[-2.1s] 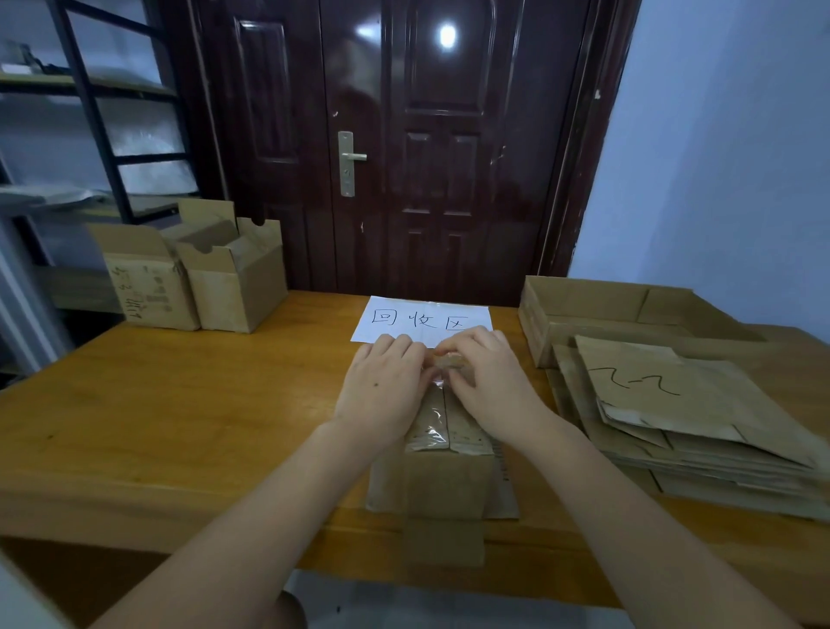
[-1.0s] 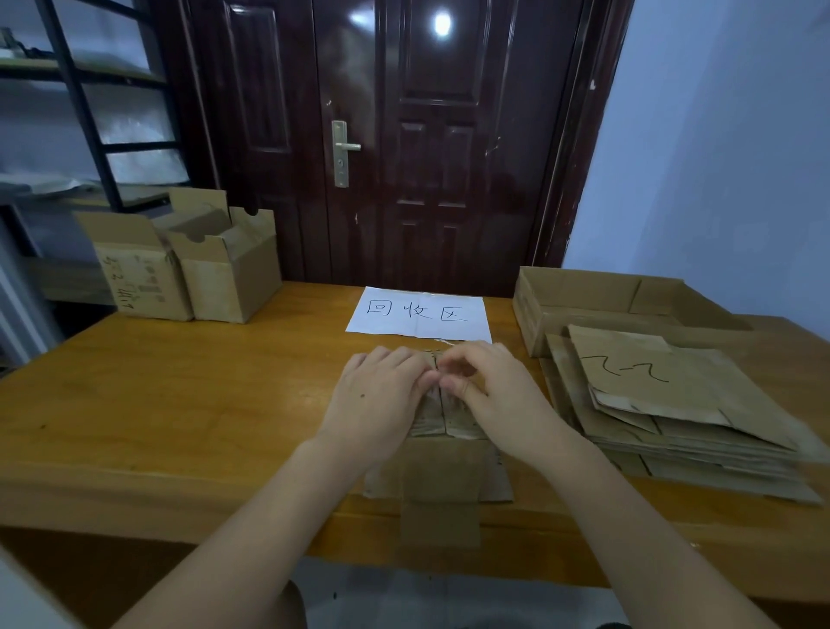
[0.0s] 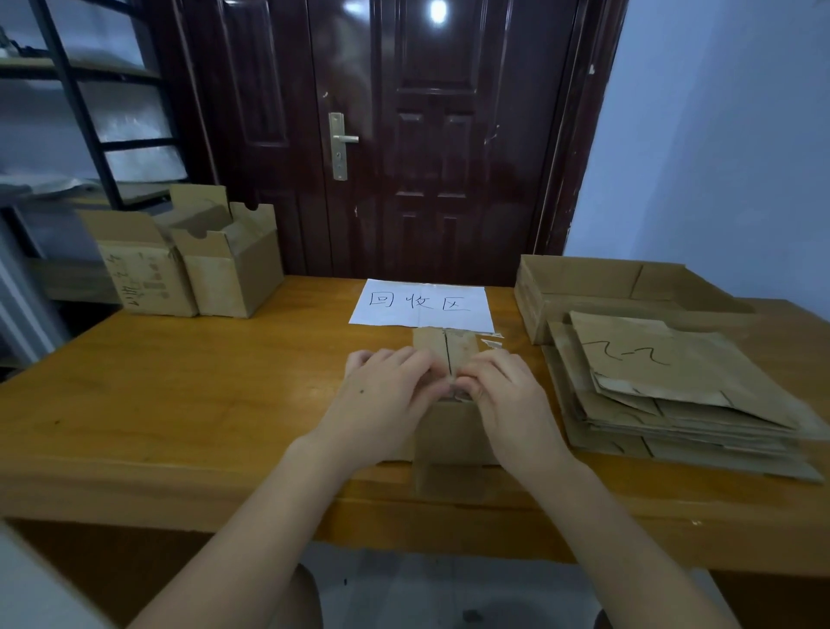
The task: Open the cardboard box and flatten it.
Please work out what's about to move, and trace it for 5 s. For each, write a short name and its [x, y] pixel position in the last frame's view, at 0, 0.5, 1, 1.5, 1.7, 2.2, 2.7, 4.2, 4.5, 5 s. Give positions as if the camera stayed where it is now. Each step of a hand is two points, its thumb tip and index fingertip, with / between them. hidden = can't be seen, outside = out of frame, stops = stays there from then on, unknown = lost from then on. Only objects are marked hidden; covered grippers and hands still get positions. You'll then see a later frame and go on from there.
small narrow cardboard box: [449, 412] [450, 416] [453, 419] [455, 400] [455, 401] [452, 403] [453, 393] [440, 406] [448, 402] [454, 414]
strip of clear packing tape: [453, 385] [462, 387] [465, 399] [452, 412] [461, 418] [452, 428] [450, 422] [554, 295] hidden hidden
left hand: [448, 380]/[443, 375] [444, 378]/[441, 387] [440, 400]/[444, 402] [454, 422]/[447, 413] [447, 415]/[443, 418] [447, 438]/[437, 431] [454, 433]/[438, 428] [517, 301]/[500, 287] [492, 300]/[474, 278] [463, 353]/[451, 335]
right hand: [458, 379]/[453, 369] [453, 395]/[449, 381] [460, 413]/[454, 391] [463, 419]/[459, 413] [455, 431]/[454, 401] [461, 431]/[459, 431] [465, 423]/[461, 413] [555, 286]/[552, 287] [518, 291]/[516, 264] [471, 352]/[458, 322]

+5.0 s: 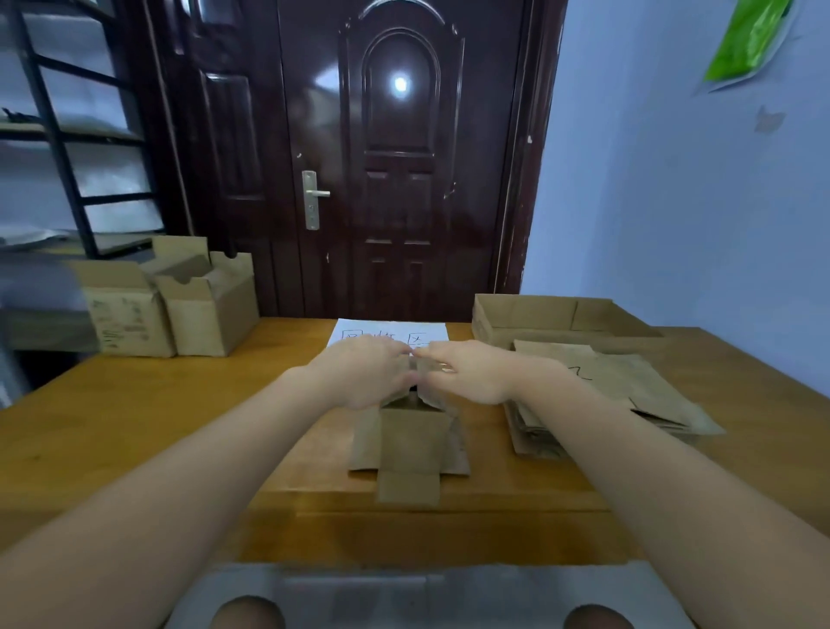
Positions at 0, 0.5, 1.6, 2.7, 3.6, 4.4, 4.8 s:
small narrow cardboard box: [412, 425] [413, 424] [415, 412] [400, 366] [397, 440] stops
left hand: [418, 372]/[409, 359] [400, 384]/[416, 360] [386, 402]/[382, 402] [347, 354]/[326, 318] [373, 464]/[357, 404] [375, 464]/[359, 409] [382, 465]/[361, 403]
right hand: [423, 371]/[414, 348] [428, 398]/[427, 376] [437, 419]/[449, 391] [451, 346]/[456, 340] [425, 456]/[435, 391] [420, 463]/[431, 399] [415, 469]/[415, 407]

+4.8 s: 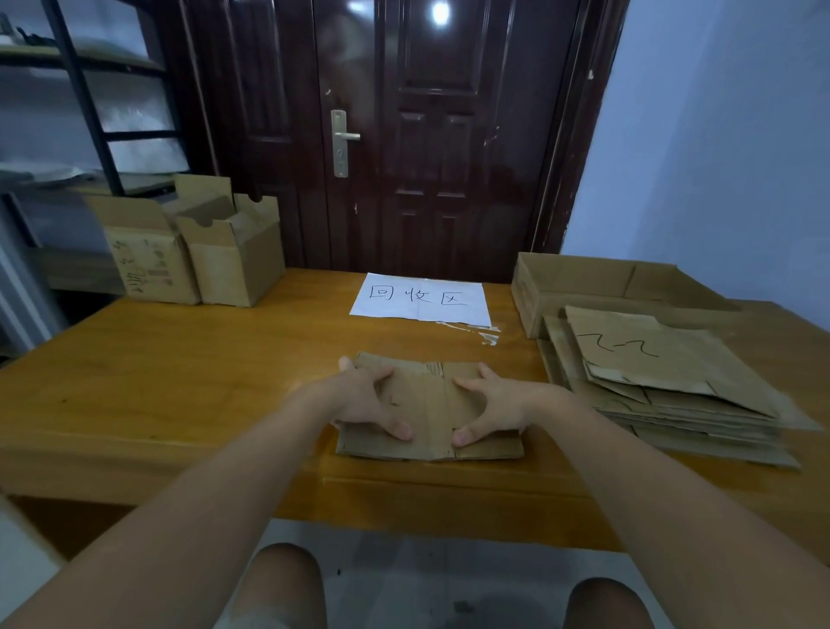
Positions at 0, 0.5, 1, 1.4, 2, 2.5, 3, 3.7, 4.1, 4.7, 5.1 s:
small narrow cardboard box: [428, 410] [429, 408] [428, 368] [434, 346] [430, 383] [498, 308] [658, 346] [651, 361] [643, 368] [646, 364] [631, 342]
left hand: [415, 435]/[393, 366] [413, 435]/[392, 366] [376, 348]/[357, 308] [361, 357]/[366, 348] [344, 382]/[368, 368] [466, 348]/[440, 273] [632, 368]/[596, 305] [649, 375]/[635, 342] [658, 390]/[637, 353] [658, 388]/[639, 352] [621, 340]/[613, 308]
right hand: [451, 442]/[451, 373] [449, 443]/[450, 373] [469, 350]/[507, 303] [495, 355]/[487, 338] [479, 389]/[485, 365] [556, 312]/[564, 265] [716, 349]/[730, 329] [677, 366]/[666, 348] [655, 375]/[656, 349] [655, 373]/[658, 348] [620, 335]/[619, 304]

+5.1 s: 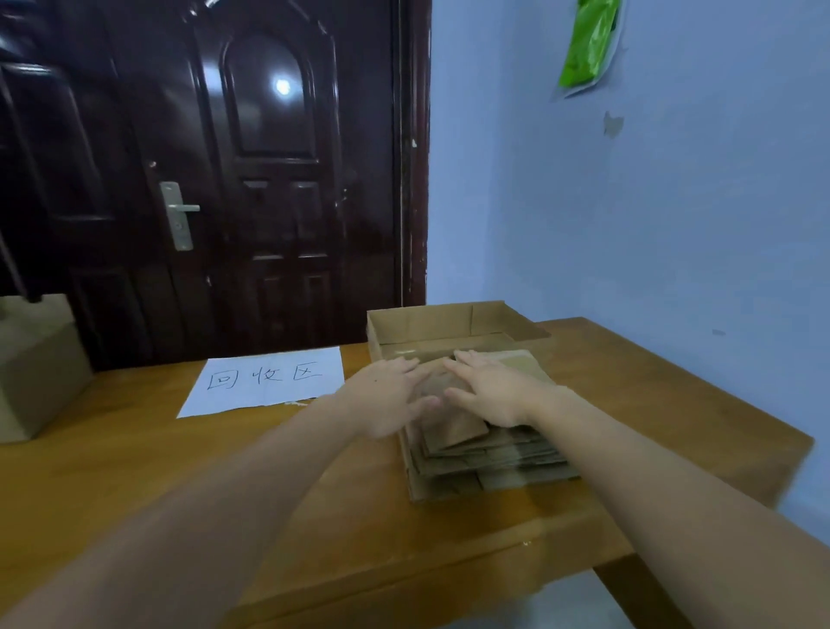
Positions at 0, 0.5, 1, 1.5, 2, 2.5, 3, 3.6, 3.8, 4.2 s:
cardboard box with notched flaps: [36, 370] [36, 370] [36, 370] [59, 382] [132, 427] [228, 432] [261, 414] [267, 428] stops
left hand: [441, 395]/[435, 362] [168, 407]/[161, 370] outside outside outside [117, 464]/[68, 387] [223, 458]/[192, 453] [206, 371]/[178, 399] [215, 400]/[173, 414] [216, 431]/[188, 390]
right hand: [443, 389]/[442, 355] [195, 401]/[195, 365] outside [1, 359]/outside [107, 408]/[103, 415] [228, 436]/[222, 397] [203, 501]/[295, 401] [250, 338]/[236, 342] [241, 377]/[237, 363] [253, 349]/[283, 347]

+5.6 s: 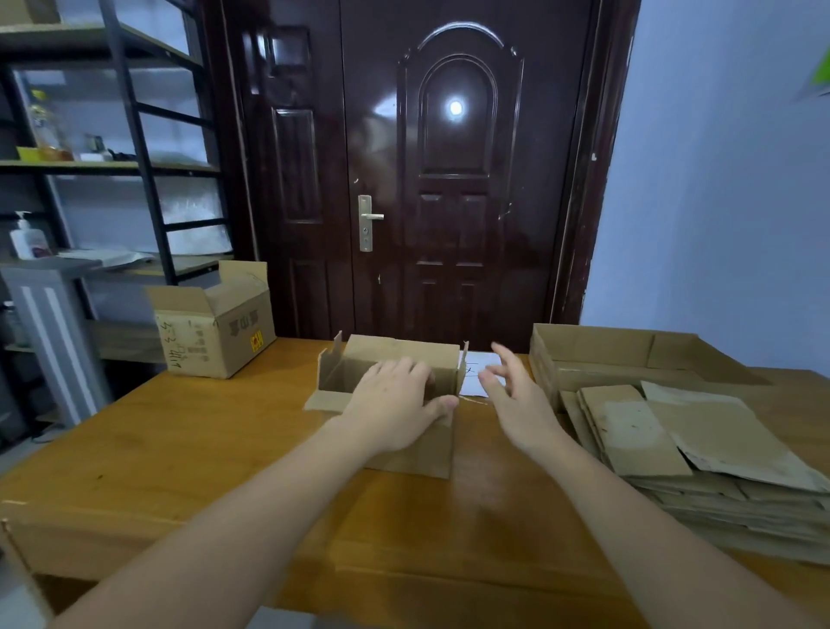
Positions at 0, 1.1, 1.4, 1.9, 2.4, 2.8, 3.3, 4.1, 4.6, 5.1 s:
cardboard box with notched flaps: [392, 409] [390, 405] [394, 405] [415, 358] [416, 365] [425, 429] [424, 443] [434, 450] [450, 456] [452, 460]
left hand: [455, 393]/[428, 382] [300, 378]/[303, 379] [313, 410]/[299, 394] [363, 421]/[341, 331] [335, 350]/[350, 355] [368, 365]/[362, 394] [387, 402]/[360, 418] [450, 464]/[427, 427] [454, 494]/[451, 427] [452, 481]/[452, 433]
right hand: [482, 369]/[493, 341] [450, 421]/[469, 386] [439, 438]/[477, 379] [467, 426]/[505, 322] [454, 413]/[496, 309] [458, 393]/[472, 358] [467, 390]/[473, 386] [437, 484]/[433, 418] [452, 495]/[453, 424] [462, 481]/[455, 427]

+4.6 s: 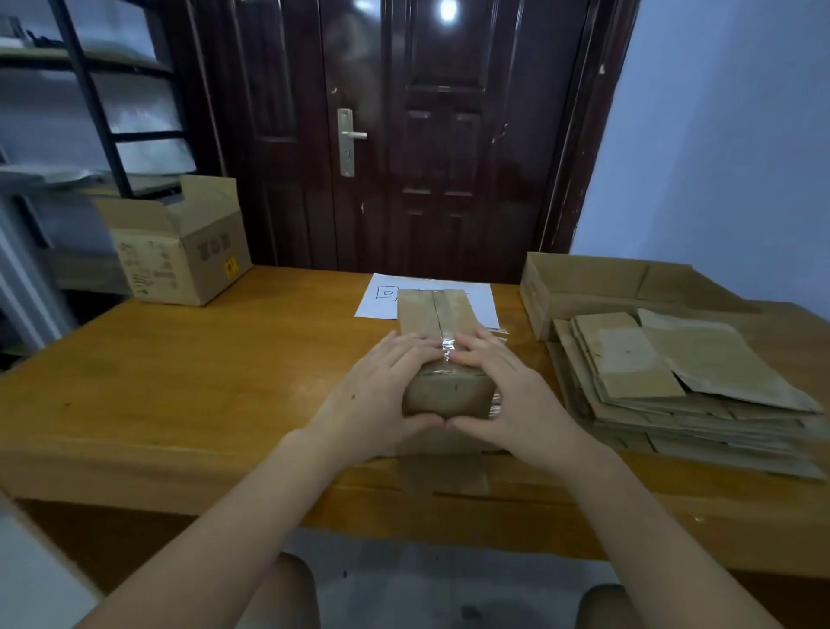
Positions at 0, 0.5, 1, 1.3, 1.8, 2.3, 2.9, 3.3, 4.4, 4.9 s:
left hand: [448, 417]/[445, 351] [447, 404]/[447, 357] [444, 402]/[442, 398] [442, 392]/[440, 395] [439, 404]/[435, 357] [440, 397]/[433, 359] [439, 397]/[432, 362] [451, 392]/[449, 363] [448, 372]/[449, 375] [439, 371]/[450, 361]
right hand: [446, 418]/[448, 348] [456, 405]/[450, 351] [453, 404]/[450, 350] [450, 401]/[447, 348] [455, 395]/[450, 351] [460, 388]/[452, 352] [466, 386]/[464, 377] [469, 388]/[465, 367] [466, 385]/[454, 361] [471, 379]/[458, 363]

